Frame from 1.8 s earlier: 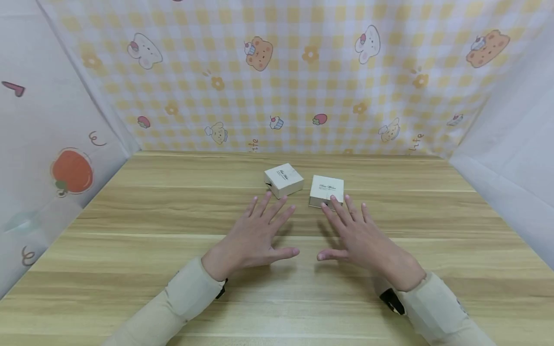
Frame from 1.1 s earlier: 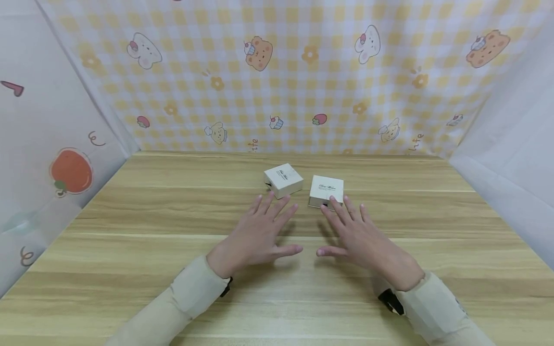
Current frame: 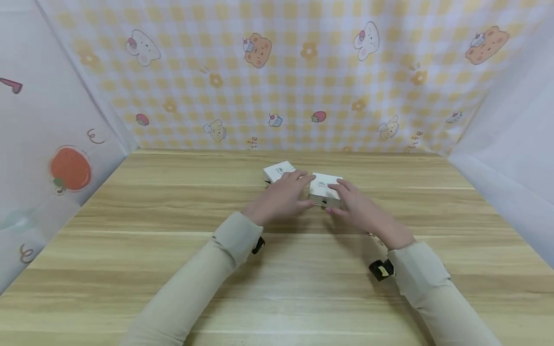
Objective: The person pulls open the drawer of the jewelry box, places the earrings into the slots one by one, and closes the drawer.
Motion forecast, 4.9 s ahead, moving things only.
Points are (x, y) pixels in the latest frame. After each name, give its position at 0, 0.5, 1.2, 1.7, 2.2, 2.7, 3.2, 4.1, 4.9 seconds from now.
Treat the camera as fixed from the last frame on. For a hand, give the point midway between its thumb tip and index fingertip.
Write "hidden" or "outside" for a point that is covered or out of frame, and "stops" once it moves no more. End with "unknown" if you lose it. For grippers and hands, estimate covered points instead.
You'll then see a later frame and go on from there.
white jewelry box sleeve: (325, 188) (324, 190) (325, 190) (325, 190) (325, 190) (325, 191) (324, 194) (325, 199) (325, 206)
left hand: (313, 190) (317, 181) (317, 184) (317, 183) (317, 183) (316, 187) (316, 187) (316, 193) (315, 201)
right hand: (326, 197) (326, 185) (325, 189) (326, 188) (326, 189) (326, 191) (326, 193) (327, 200) (326, 209)

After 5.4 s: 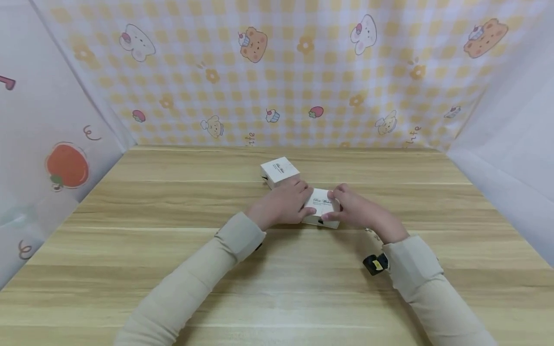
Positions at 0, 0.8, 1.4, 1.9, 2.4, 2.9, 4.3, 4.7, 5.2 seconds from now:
white jewelry box sleeve: (322, 207) (320, 212) (320, 217) (318, 218) (314, 223) (307, 224) (283, 232) (275, 234) (268, 236)
left hand: (311, 201) (310, 207) (306, 216) (302, 221) (295, 231) (287, 230) (281, 226) (272, 230) (265, 234)
right hand: (323, 210) (323, 219) (321, 217) (322, 225) (313, 229) (308, 233) (281, 230) (273, 233) (267, 234)

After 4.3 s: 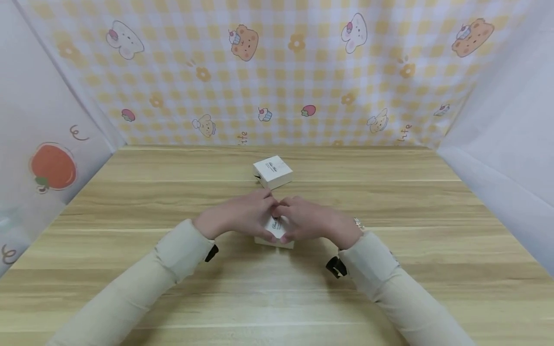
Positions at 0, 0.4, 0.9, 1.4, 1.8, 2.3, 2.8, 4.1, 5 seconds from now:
white jewelry box sleeve: (275, 231) (268, 233) (261, 236) stops
left hand: (274, 226) (264, 230) (258, 233) stops
right hand: (274, 229) (265, 232) (259, 233) (264, 232) (280, 227) (280, 237) (280, 237) (293, 237) (301, 237)

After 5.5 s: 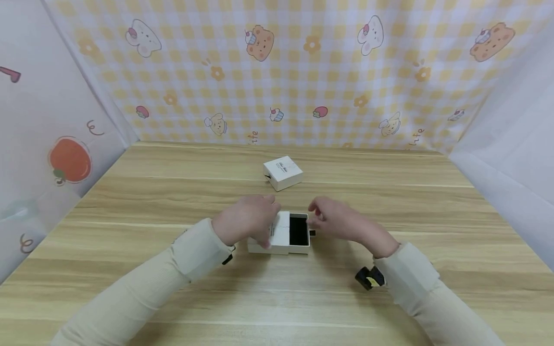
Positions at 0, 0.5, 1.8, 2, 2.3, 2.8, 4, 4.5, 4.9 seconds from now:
black-lined jewelry box drawer: (299, 233) (299, 232) (306, 233) (308, 233) stops
left hand: (268, 232) (268, 232) (267, 233) (267, 233) (268, 232) (272, 233) (300, 235) stops
right hand: (305, 220) (287, 235) (301, 233) (303, 233) (306, 234) (307, 234) (306, 233) (307, 233) (313, 227)

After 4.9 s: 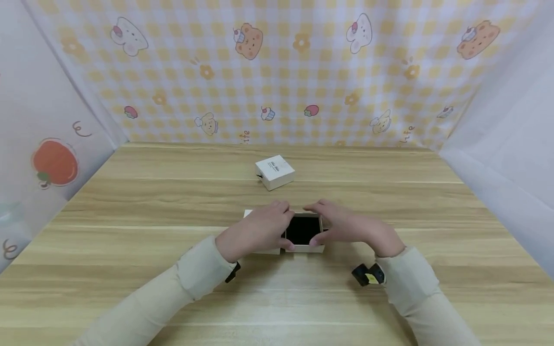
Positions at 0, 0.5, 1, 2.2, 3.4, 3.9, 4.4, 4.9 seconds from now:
small pearl earring: hidden (363, 228) (364, 227) (364, 227) (345, 213) (321, 211) (302, 215) (299, 221)
right hand: (305, 226) (350, 214) (366, 230) (363, 230) (345, 217) (322, 214) (302, 218) (300, 222)

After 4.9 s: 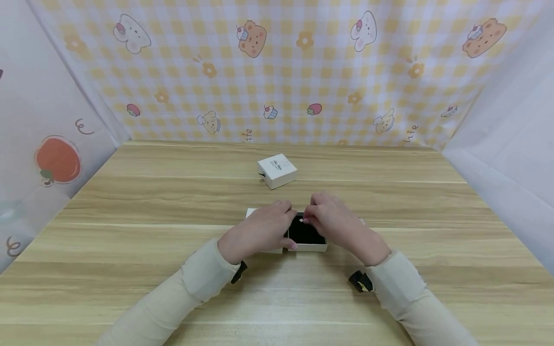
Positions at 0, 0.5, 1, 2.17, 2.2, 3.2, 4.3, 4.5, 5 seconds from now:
right hand: (302, 221) (302, 221) (301, 223) (303, 222) (304, 222) (362, 224) (380, 238) stops

